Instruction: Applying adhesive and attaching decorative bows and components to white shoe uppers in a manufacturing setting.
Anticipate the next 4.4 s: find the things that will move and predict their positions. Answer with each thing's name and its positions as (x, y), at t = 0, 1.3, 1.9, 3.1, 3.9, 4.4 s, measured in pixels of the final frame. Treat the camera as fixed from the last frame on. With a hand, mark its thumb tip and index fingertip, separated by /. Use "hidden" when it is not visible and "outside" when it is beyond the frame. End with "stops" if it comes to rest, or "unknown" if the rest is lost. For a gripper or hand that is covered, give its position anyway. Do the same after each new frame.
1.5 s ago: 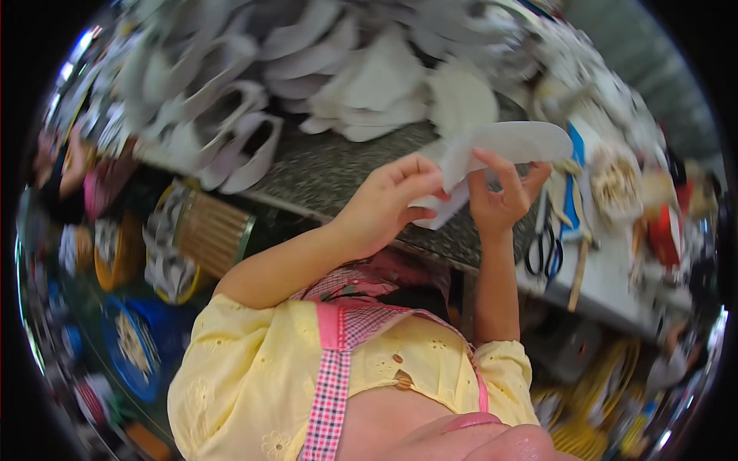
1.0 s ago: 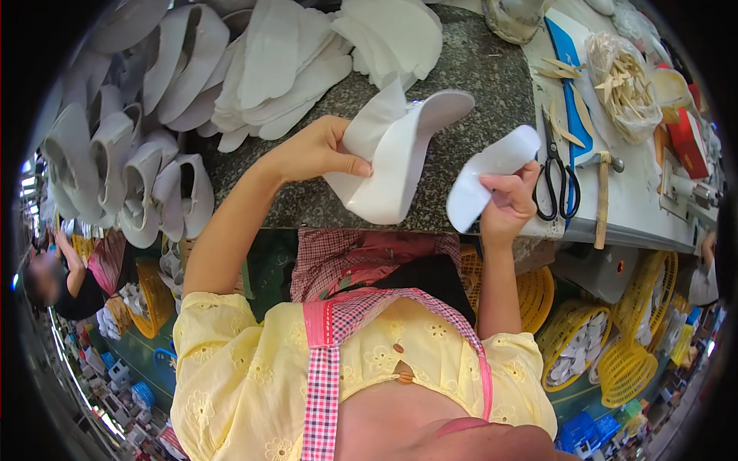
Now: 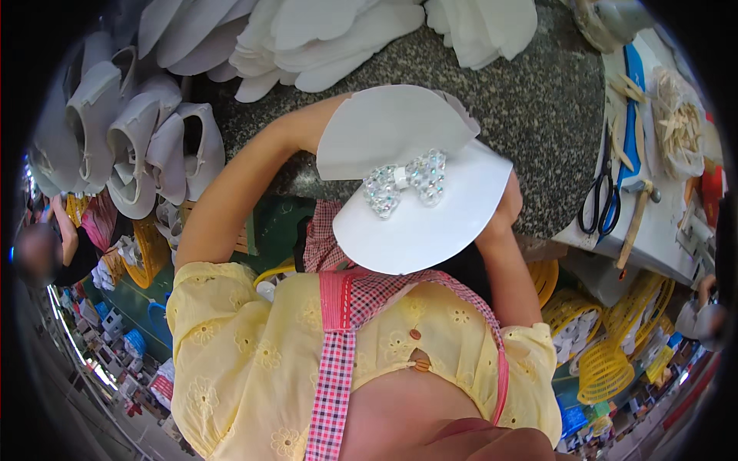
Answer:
white shoe upper with rhinestone bow: (409, 179) (459, 148) (455, 89) (488, 109) (502, 129) (434, 100)
white heel stiffener insert: hidden hidden (460, 117) (469, 143) hidden hidden
left hand: (369, 147)/(403, 101) (390, 159)/(418, 119) (398, 151)/(429, 127) (404, 147)/(410, 125) (406, 172)/(426, 153) (392, 172)/(402, 162)
right hand: (453, 184)/(459, 176) (437, 158)/(444, 141) (467, 123)/(487, 96) (493, 128)/(496, 121) (468, 178)/(464, 163) (442, 143)/(444, 115)

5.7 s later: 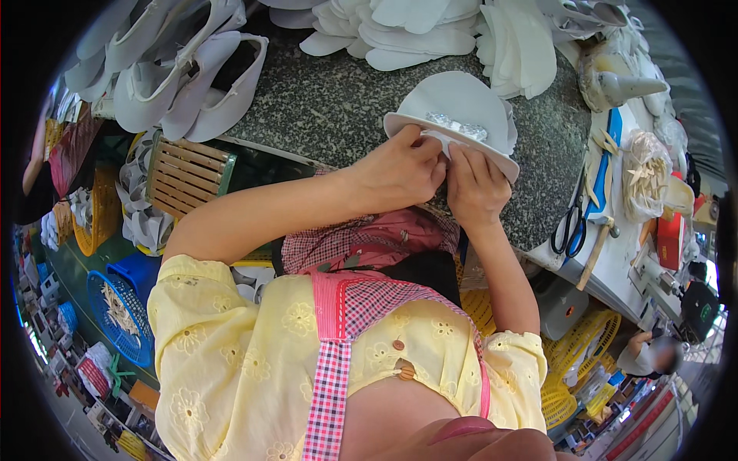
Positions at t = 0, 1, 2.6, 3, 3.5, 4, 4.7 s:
white shoe upper with rhinestone bow: (452, 121) (446, 124) (436, 109) (453, 112) (486, 109) (516, 139) (562, 177)
left hand: (418, 176)/(423, 161) (396, 177)/(418, 166) (393, 157)/(397, 145) (420, 159)/(435, 144) (444, 150)/(454, 90) (519, 182)/(518, 132) (570, 181)/(560, 163)
right hand: (455, 161)/(454, 145) (448, 170)/(455, 146) (459, 179)/(449, 155) (475, 178)/(466, 147) (498, 171)/(500, 149) (532, 188)/(532, 147) (591, 222)/(578, 190)

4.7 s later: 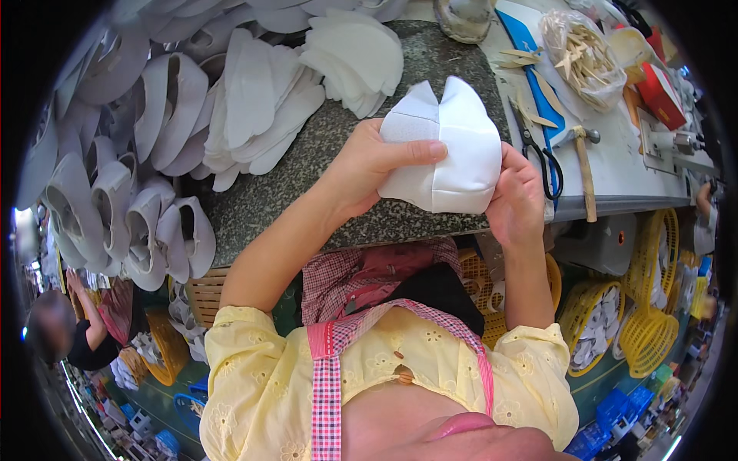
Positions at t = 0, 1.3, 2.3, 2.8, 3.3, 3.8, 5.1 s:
white shoe upper with rhinestone bow: (443, 148) (411, 112) (416, 134) (421, 127) (428, 128) (406, 141) (406, 148)
left hand: (441, 150)/(442, 133) (398, 177)/(395, 175) (398, 197)/(396, 192) (403, 194)/(405, 179) (403, 197)/(402, 188) (388, 205)/(395, 190) (376, 209)/(380, 199)
right hand: (504, 166)/(478, 142) (412, 157)/(419, 149) (440, 142)/(436, 139) (432, 145)/(437, 140) (433, 178)/(427, 161) (417, 184)/(416, 165) (451, 195)/(427, 176)

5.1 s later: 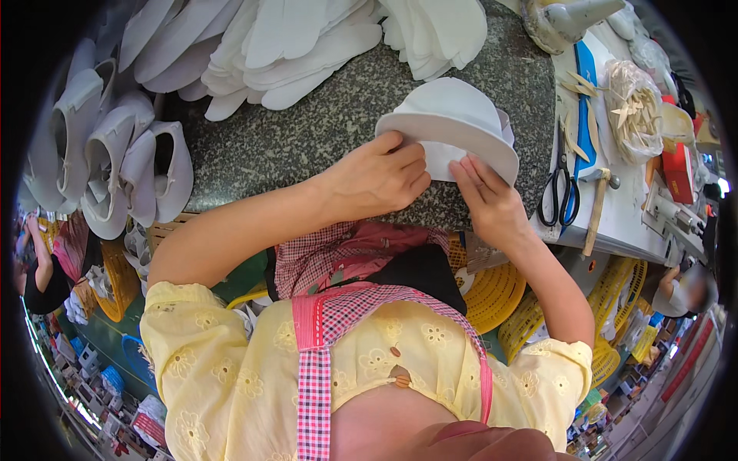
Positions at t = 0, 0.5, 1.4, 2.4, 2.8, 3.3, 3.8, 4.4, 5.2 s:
white shoe upper with rhinestone bow: (450, 127) (496, 116) (480, 83) (446, 113) (475, 120) (461, 130) (438, 142) stops
left hand: (398, 181)/(405, 171) (473, 189)/(459, 114) (431, 130)/(449, 126) (425, 171)/(435, 156) (425, 189)/(423, 175) (423, 184)/(426, 176) (401, 197)/(409, 183) (407, 197)/(411, 189) (386, 199)/(412, 179)
right hand: (477, 189)/(461, 162) (531, 162)/(531, 138) (483, 164)/(483, 158) (457, 157)/(468, 142) (479, 147)/(490, 142) (461, 174)/(458, 160) (456, 181)/(454, 163) (446, 174)/(447, 165) (463, 192)/(448, 162)

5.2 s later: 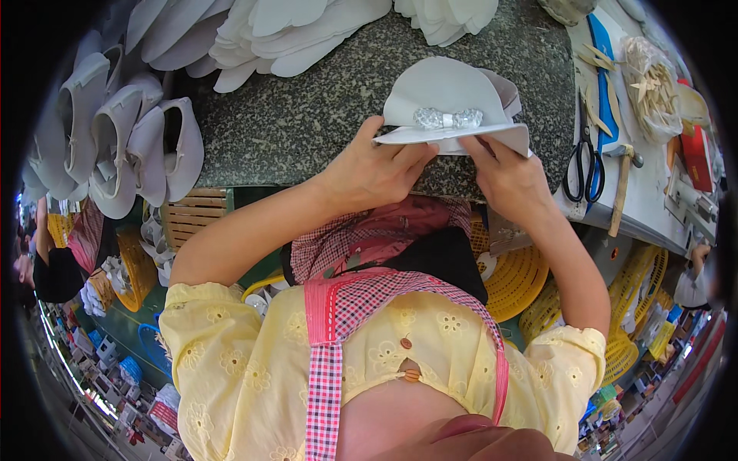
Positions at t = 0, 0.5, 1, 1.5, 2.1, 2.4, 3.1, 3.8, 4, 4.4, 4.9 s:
white shoe upper with rhinestone bow: (452, 109) (475, 52) (471, 146) (479, 156) (493, 178) (504, 189) (550, 114) (479, 48) (469, 59) (471, 84) (499, 93)
wooden-handled hammer: (622, 188) (622, 188) (622, 188) (622, 188) (622, 188) (622, 188) (622, 188) (619, 168) (637, 196) (549, 169) (532, 157)
left hand: (405, 170)/(432, 149) (431, 140)/(456, 118) (474, 151)/(469, 118) (491, 172)/(482, 133) (521, 179)/(539, 114) (531, 183)/(544, 110) (508, 70)/(506, 18) (456, 114)/(479, 83) (443, 119)/(464, 101) (431, 119)/(445, 115) (436, 112)/(464, 101)
right hand: (486, 165)/(470, 132) (495, 136)/(488, 119) (529, 156)/(516, 89) (515, 150)/(527, 96) (553, 152)/(558, 86) (552, 162)/(560, 89) (589, 147)/(624, 97) (613, 174)/(624, 169) (637, 193)/(638, 187) (537, 184)/(542, 165) (527, 172)/(532, 161)

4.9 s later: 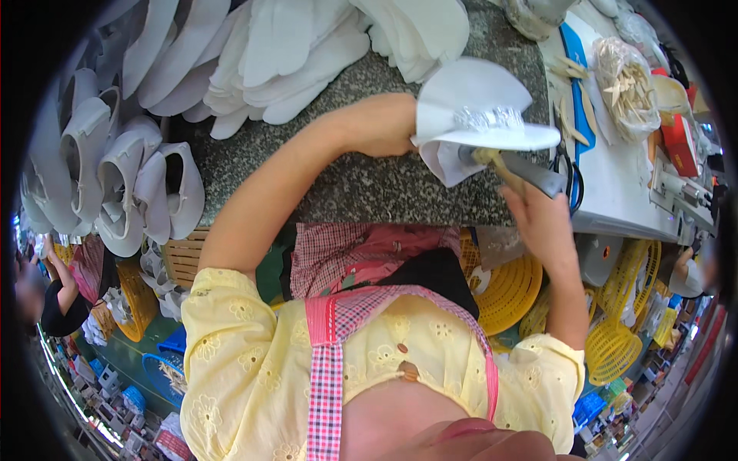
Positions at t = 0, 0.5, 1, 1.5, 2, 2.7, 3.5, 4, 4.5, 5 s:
white shoe upper with rhinestone bow: (475, 119) (467, 100) (489, 103) (510, 112) (510, 103) (513, 115) (440, 100) (431, 122) (439, 136) (441, 137)
wooden-handled hammer: (511, 177) (604, 197) (602, 191) stops
thin beige strip: (588, 109) (588, 109) (588, 109) (588, 109) (588, 109) (588, 109) (585, 107) (427, 170) (443, 157) hidden
left hand: (417, 144)/(443, 130) (463, 131)/(469, 105) (470, 77)/(494, 71) (443, 45)/(503, 85) (521, 140)/(517, 92) (525, 130)/(520, 90) (398, 147)/(412, 124) (389, 156)/(401, 139) (382, 171)/(405, 153) (385, 177)/(425, 151)
right hand: (507, 192)/(512, 181) (592, 199)/(598, 194) (552, 146)/(538, 121) (549, 140)/(542, 121) (538, 148)/(521, 117) (549, 153)/(535, 117) (562, 118)/(566, 120) (466, 171)/(463, 159) (466, 158)/(465, 150) (466, 150)/(464, 140)

